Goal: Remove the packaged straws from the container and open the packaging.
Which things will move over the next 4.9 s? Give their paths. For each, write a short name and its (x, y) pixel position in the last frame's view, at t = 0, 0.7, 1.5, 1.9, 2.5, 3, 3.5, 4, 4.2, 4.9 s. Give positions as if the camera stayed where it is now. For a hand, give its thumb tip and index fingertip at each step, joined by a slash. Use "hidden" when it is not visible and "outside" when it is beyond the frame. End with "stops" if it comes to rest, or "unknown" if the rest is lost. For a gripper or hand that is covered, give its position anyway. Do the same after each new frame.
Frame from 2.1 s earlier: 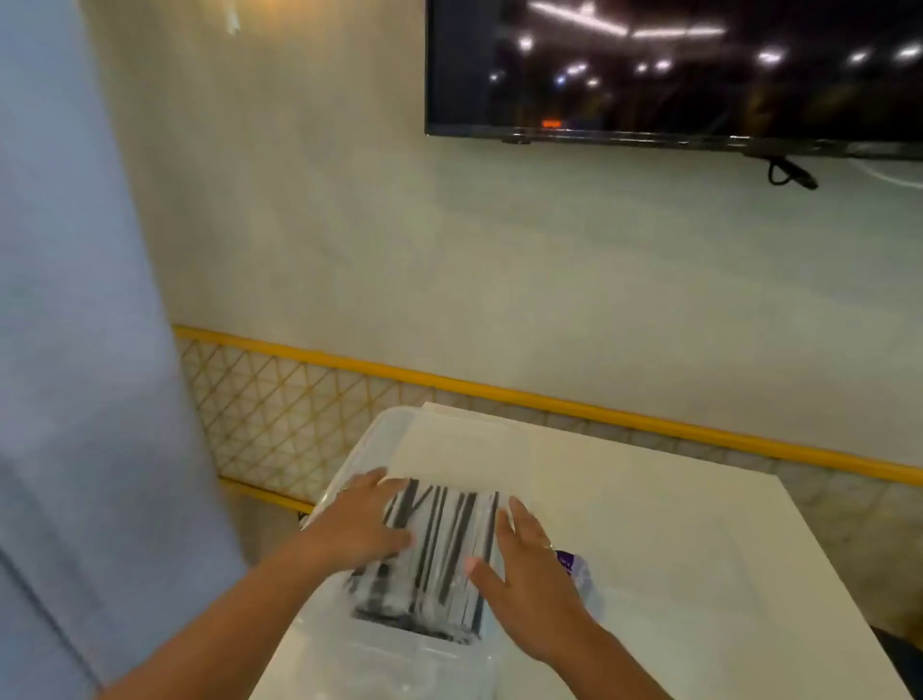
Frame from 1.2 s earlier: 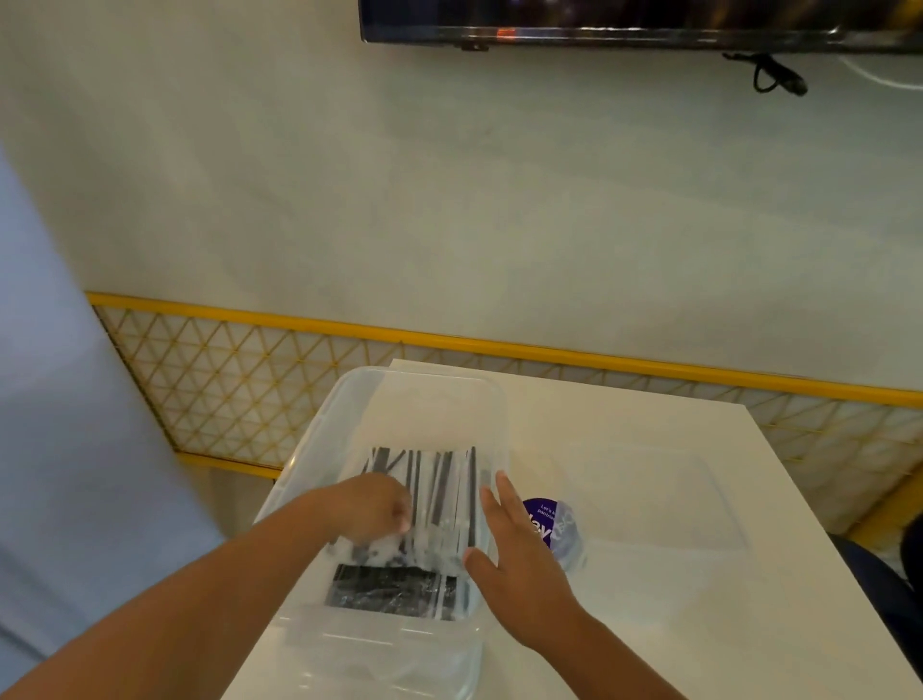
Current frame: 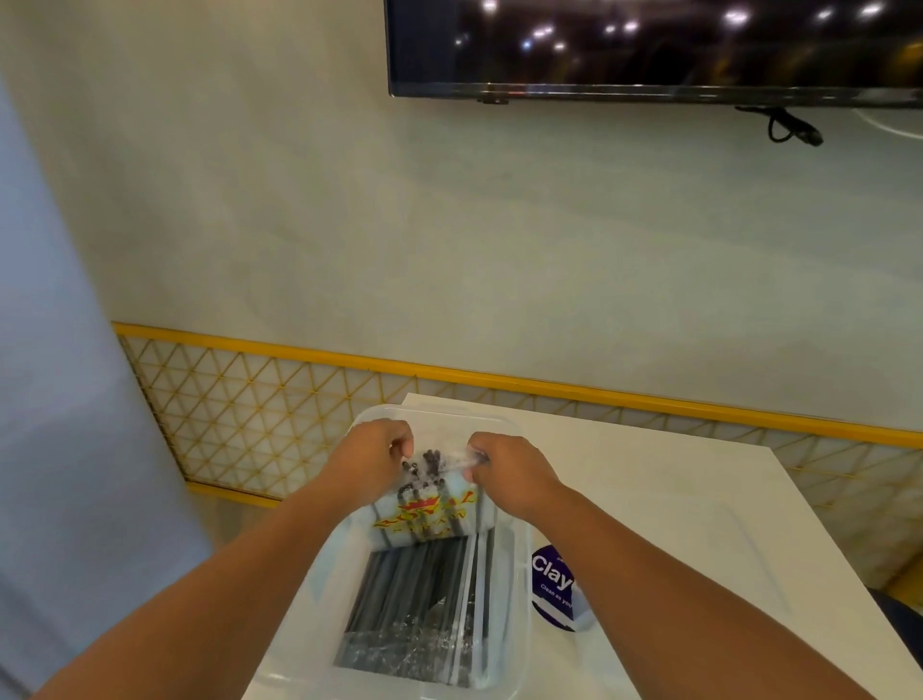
plastic pack of black and white straws: (428, 502) (447, 447) (758, 618) outside outside outside outside outside outside outside
left hand: (393, 444)/(411, 458) (403, 421)/(379, 417) (697, 513)/(665, 497) (736, 677)/(706, 666) outside outside outside outside outside/(693, 671) outside/(666, 646)
right hand: (468, 468)/(471, 466) (503, 394)/(475, 311) (866, 570)/(843, 499) outside/(818, 652) outside/(759, 672) (823, 688)/(810, 615) outside/(733, 694) outside/(710, 674) outside/(674, 695) outside/(757, 601)

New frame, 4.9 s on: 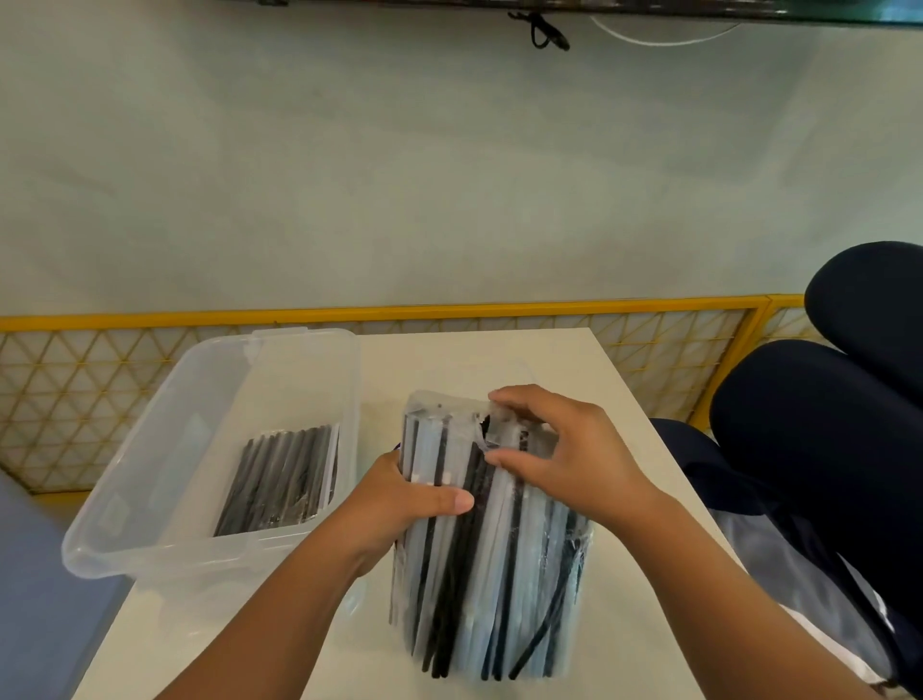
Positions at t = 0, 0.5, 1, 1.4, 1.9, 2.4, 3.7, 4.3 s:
plastic pack of black and white straws: (487, 541) (485, 522) (471, 529) (477, 512) (463, 510) (464, 508) (473, 568) (490, 551)
left hand: (482, 500)/(452, 454) (465, 518)/(462, 468) (431, 507)/(439, 453) (427, 482)/(436, 453) (420, 477)/(437, 443) (423, 473)/(441, 443) (448, 557)/(446, 524) (447, 465)/(438, 457)
right hand: (482, 454)/(481, 390) (507, 364)/(508, 384) (554, 367)/(551, 363) (511, 458)/(518, 415) (517, 439)/(518, 417) (517, 421)/(522, 423) (558, 423)/(548, 432) (551, 411)/(538, 421)

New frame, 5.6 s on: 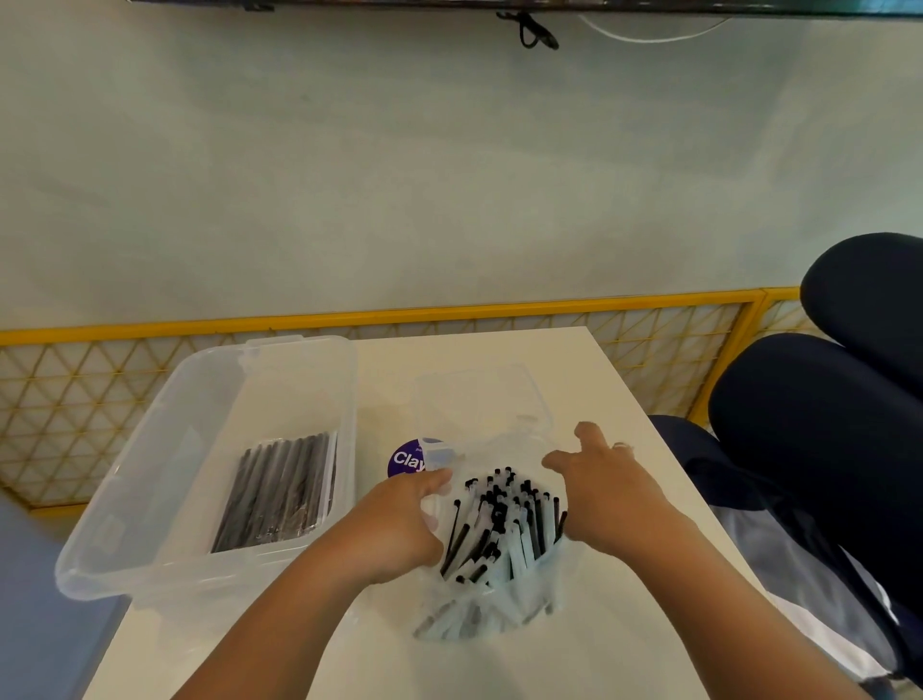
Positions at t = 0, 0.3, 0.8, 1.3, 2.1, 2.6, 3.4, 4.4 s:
plastic pack of black and white straws: (493, 556) (494, 558) (491, 563) (491, 566) (484, 571) (489, 573) (496, 626) (487, 551)
left hand: (436, 547)/(452, 462) (451, 569)/(447, 467) (450, 583)/(450, 472) (441, 570)/(468, 489) (427, 566)/(455, 494) (436, 563)/(451, 527) (434, 543)/(455, 554) (436, 534)/(444, 542)
right hand: (581, 509)/(547, 463) (574, 552)/(523, 455) (558, 580)/(521, 468) (539, 592)/(511, 482) (543, 598)/(510, 504) (550, 595)/(536, 523) (544, 558)/(527, 551) (558, 555)/(546, 540)

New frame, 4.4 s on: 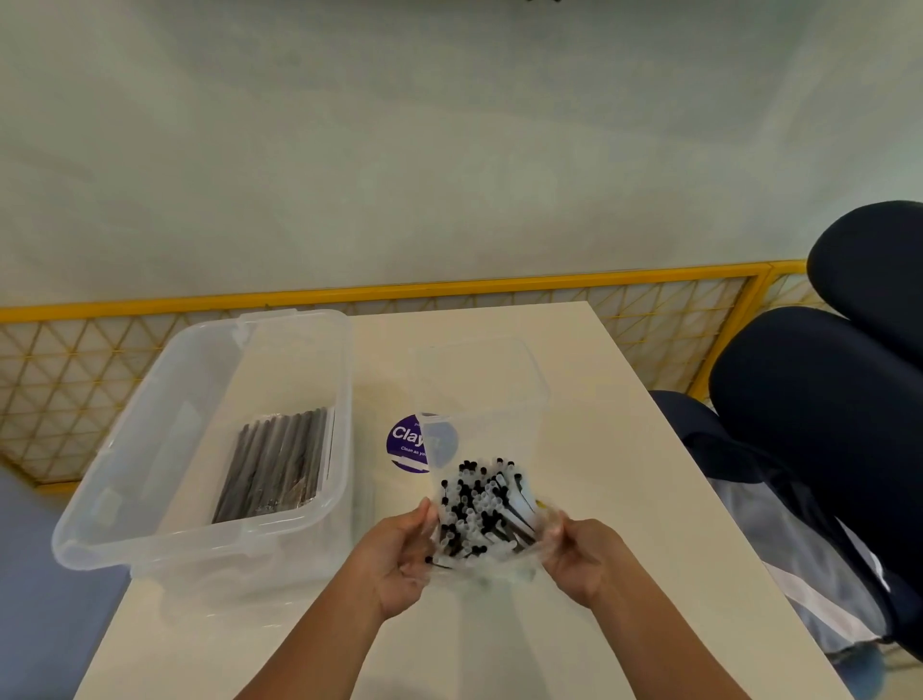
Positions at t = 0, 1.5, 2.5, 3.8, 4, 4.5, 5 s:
plastic pack of black and white straws: (485, 522) (482, 514) (473, 586) stops
left hand: (433, 506)/(441, 514) (429, 480)/(453, 469) (446, 516)/(435, 495) (455, 572)/(443, 544) (457, 576)/(430, 531) (431, 574)/(392, 534) (454, 580)/(419, 526)
right hand: (556, 526)/(543, 511) (486, 588)/(495, 429) (528, 543)/(522, 546) (515, 584)/(504, 543) (505, 597)/(510, 535) (521, 576)/(531, 518) (537, 531)/(548, 515)

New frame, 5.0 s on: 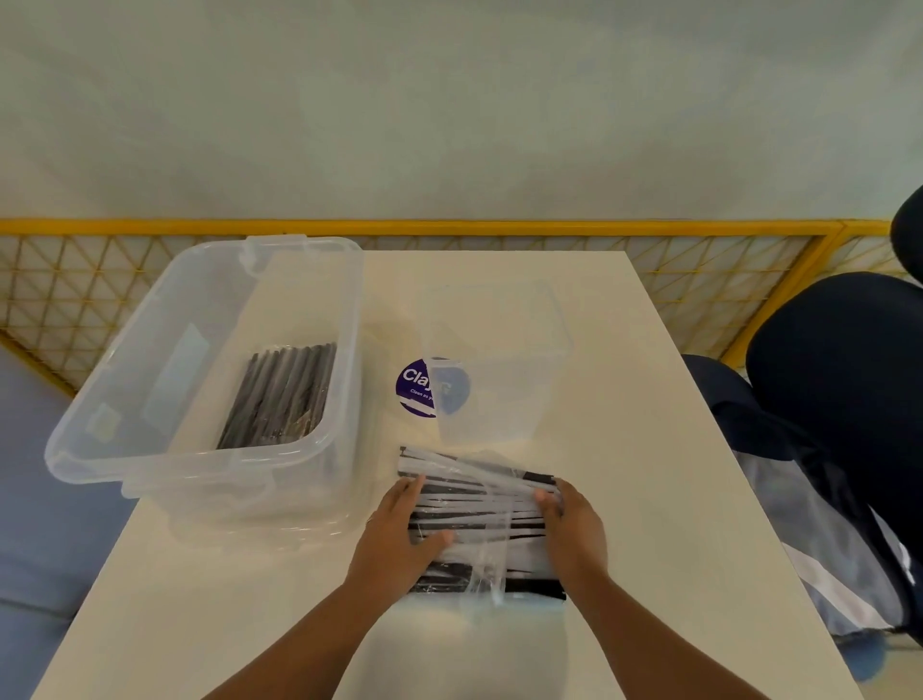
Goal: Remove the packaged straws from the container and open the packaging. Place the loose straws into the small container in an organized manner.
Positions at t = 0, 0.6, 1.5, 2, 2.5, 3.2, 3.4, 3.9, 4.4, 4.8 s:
first bunch of black and white straws: hidden hidden (485, 476) (483, 483) (504, 474) (537, 394) (477, 392) (439, 460) (456, 438) (465, 335)
left hand: (452, 526)/(421, 470) (461, 533)/(434, 476) (513, 500)/(524, 459) (521, 492)/(511, 492) (543, 480)/(541, 492) (577, 336)/(580, 363) (500, 331)/(508, 352) (469, 447)/(472, 456) (491, 446)/(492, 461) (505, 367)/(476, 391)
right hand: (543, 487)/(556, 471) (526, 488)/(537, 463) (529, 492)/(525, 478) (582, 470)/(559, 467) (584, 457)/(546, 464) (538, 465)/(529, 462) (539, 464)/(529, 459) (508, 421)/(503, 406) (408, 397)/(429, 391) (414, 261)/(450, 270)

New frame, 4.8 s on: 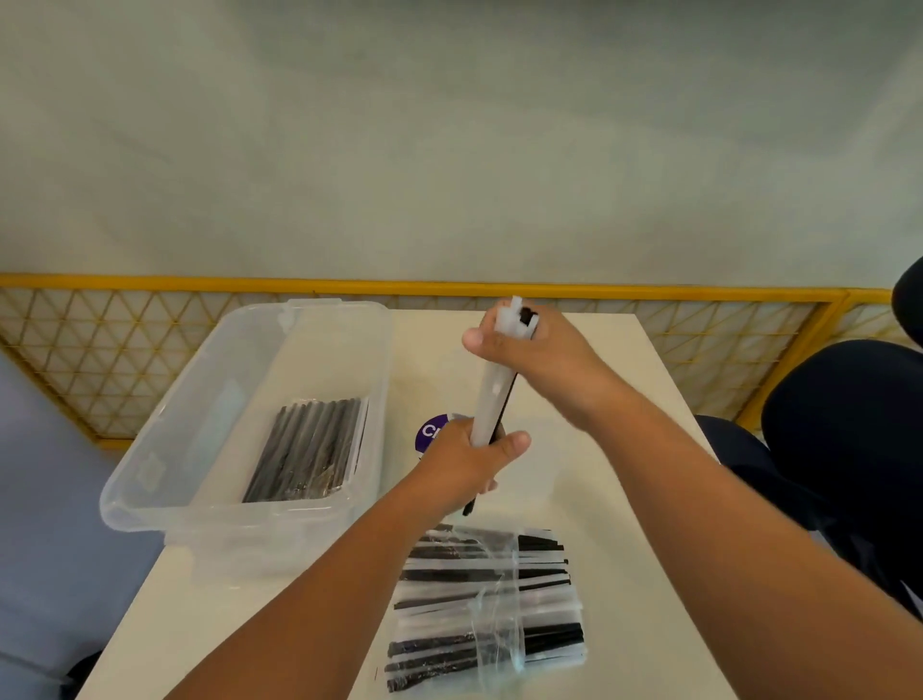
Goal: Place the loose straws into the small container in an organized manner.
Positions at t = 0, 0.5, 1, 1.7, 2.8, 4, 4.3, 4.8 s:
first bunch of black and white straws: (493, 400) (510, 302) (494, 377) (479, 424) (478, 424) (487, 452) stops
left hand: (528, 430)/(501, 452) (544, 333)/(532, 353) (507, 414)/(445, 343) (504, 418)/(445, 341) (497, 399)/(442, 341) (533, 580)/(518, 517) (521, 584)/(519, 528) (522, 583)/(522, 527)
right hand: (454, 337)/(484, 344) (476, 266)/(481, 262) (466, 341)/(471, 339) (449, 393)/(450, 398) (472, 370)/(498, 386) (525, 566)/(524, 523) (531, 581)/(523, 545) (547, 581)/(523, 558)

